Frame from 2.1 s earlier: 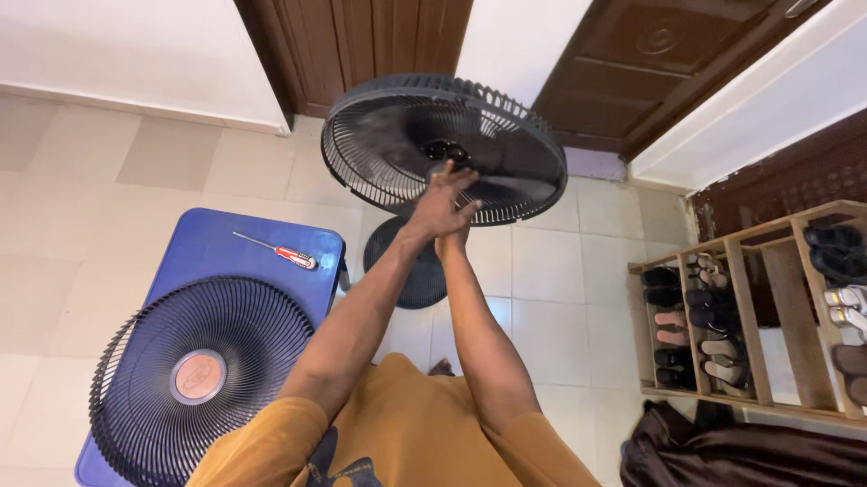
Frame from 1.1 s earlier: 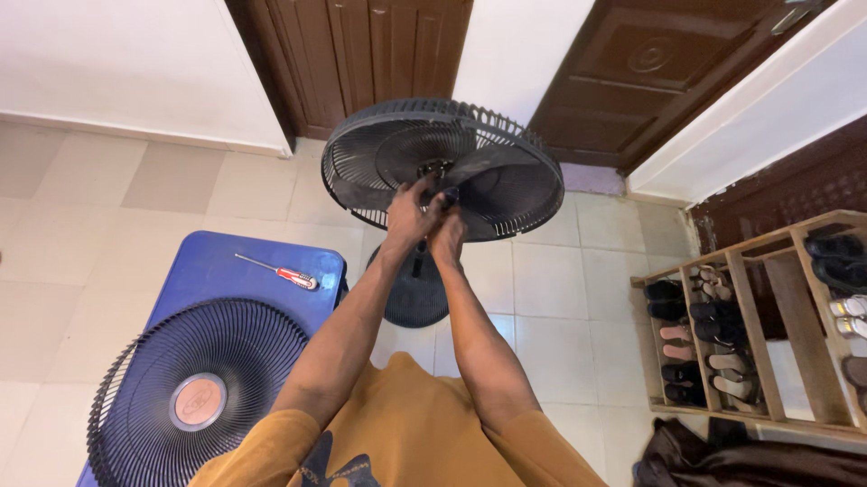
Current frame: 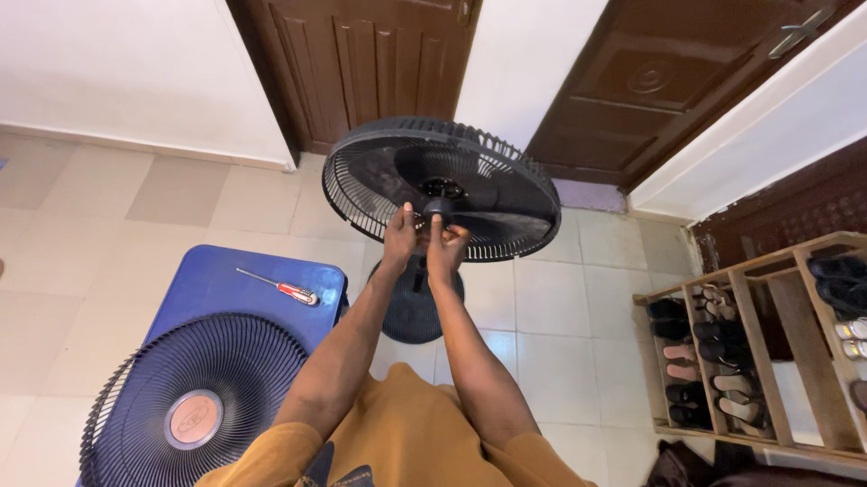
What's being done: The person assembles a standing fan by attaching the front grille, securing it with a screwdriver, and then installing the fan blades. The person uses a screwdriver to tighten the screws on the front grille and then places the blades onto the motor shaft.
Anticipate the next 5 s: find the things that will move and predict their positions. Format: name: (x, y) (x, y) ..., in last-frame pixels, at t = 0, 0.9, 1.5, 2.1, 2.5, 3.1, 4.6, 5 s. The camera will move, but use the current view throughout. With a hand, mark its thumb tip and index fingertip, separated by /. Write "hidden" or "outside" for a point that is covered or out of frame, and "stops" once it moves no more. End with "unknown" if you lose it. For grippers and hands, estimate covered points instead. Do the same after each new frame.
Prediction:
left hand: (407, 205)/(420, 216) (421, 220)/(434, 219) (423, 220)/(433, 217) (419, 223)/(431, 217) (427, 220)/(441, 223) (417, 221)/(427, 218) (414, 222)/(423, 218) (414, 222)/(419, 215)
right hand: (440, 217)/(445, 227) (438, 237)/(445, 222) (438, 237)/(444, 226) (443, 240)/(452, 222) (440, 240)/(449, 223) (446, 238)/(450, 220) stops

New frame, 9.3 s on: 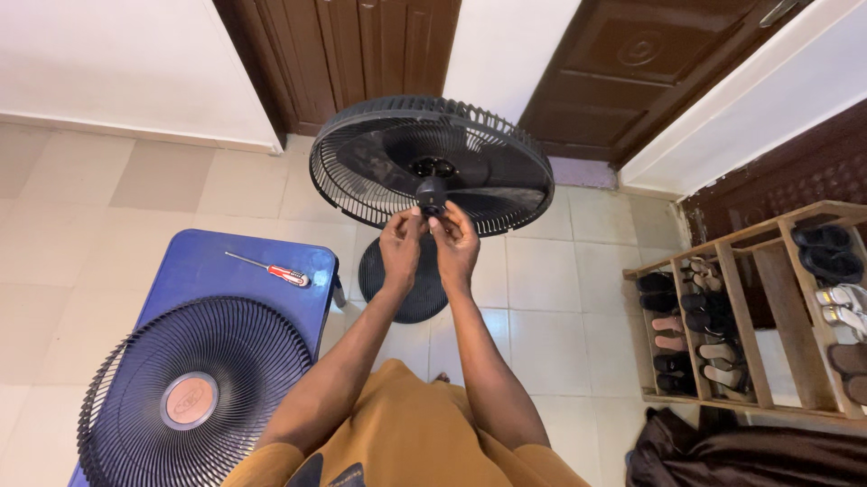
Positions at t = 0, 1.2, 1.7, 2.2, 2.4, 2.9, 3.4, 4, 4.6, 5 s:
round black fan blade cap: (431, 211) (436, 252) (439, 249) (439, 252) (441, 254) (446, 256) (440, 255) (433, 250) (438, 250) (440, 245)
left hand: (415, 211)/(421, 214) (423, 262)/(426, 240) (423, 259)/(428, 231) (424, 253)/(432, 242) (424, 249)/(431, 259) (430, 250)/(438, 261) (425, 255)/(439, 265) (416, 240)/(424, 249) (422, 245)/(429, 244) (424, 249)/(430, 235)
right hand: (433, 222)/(447, 204) (446, 269)/(447, 245) (448, 268)/(453, 239) (450, 261)/(451, 248) (458, 252)/(453, 258) (460, 253)/(456, 258) (456, 248)/(452, 257) (449, 253)/(446, 248) (458, 247)/(450, 243) (457, 249)/(456, 235)

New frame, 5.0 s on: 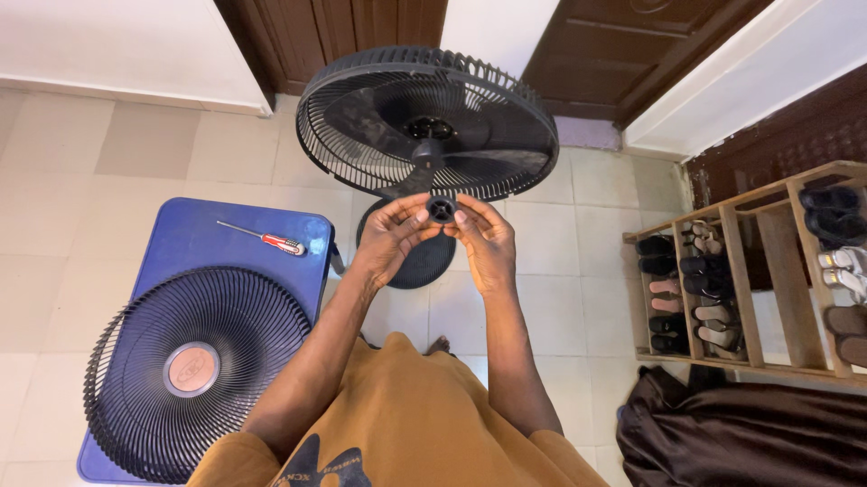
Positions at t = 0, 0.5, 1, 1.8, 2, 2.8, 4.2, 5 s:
round black fan blade cap: (440, 210) (442, 208) (441, 205) (431, 215) (432, 208) (438, 215) (252, 316) (204, 358)
left hand: (424, 214)/(430, 199) (423, 213)/(430, 204) (419, 208)/(428, 204) (417, 211)/(421, 201) (416, 206)/(422, 195) (424, 216)/(427, 203) (247, 328)/(239, 324) (192, 361)/(190, 358)
right hand: (458, 214)/(457, 199) (456, 217)/(455, 205) (456, 216)/(454, 208) (445, 225)/(444, 212) (442, 225)/(442, 214) (452, 217)/(451, 208) (262, 305)/(254, 302) (217, 354)/(212, 347)

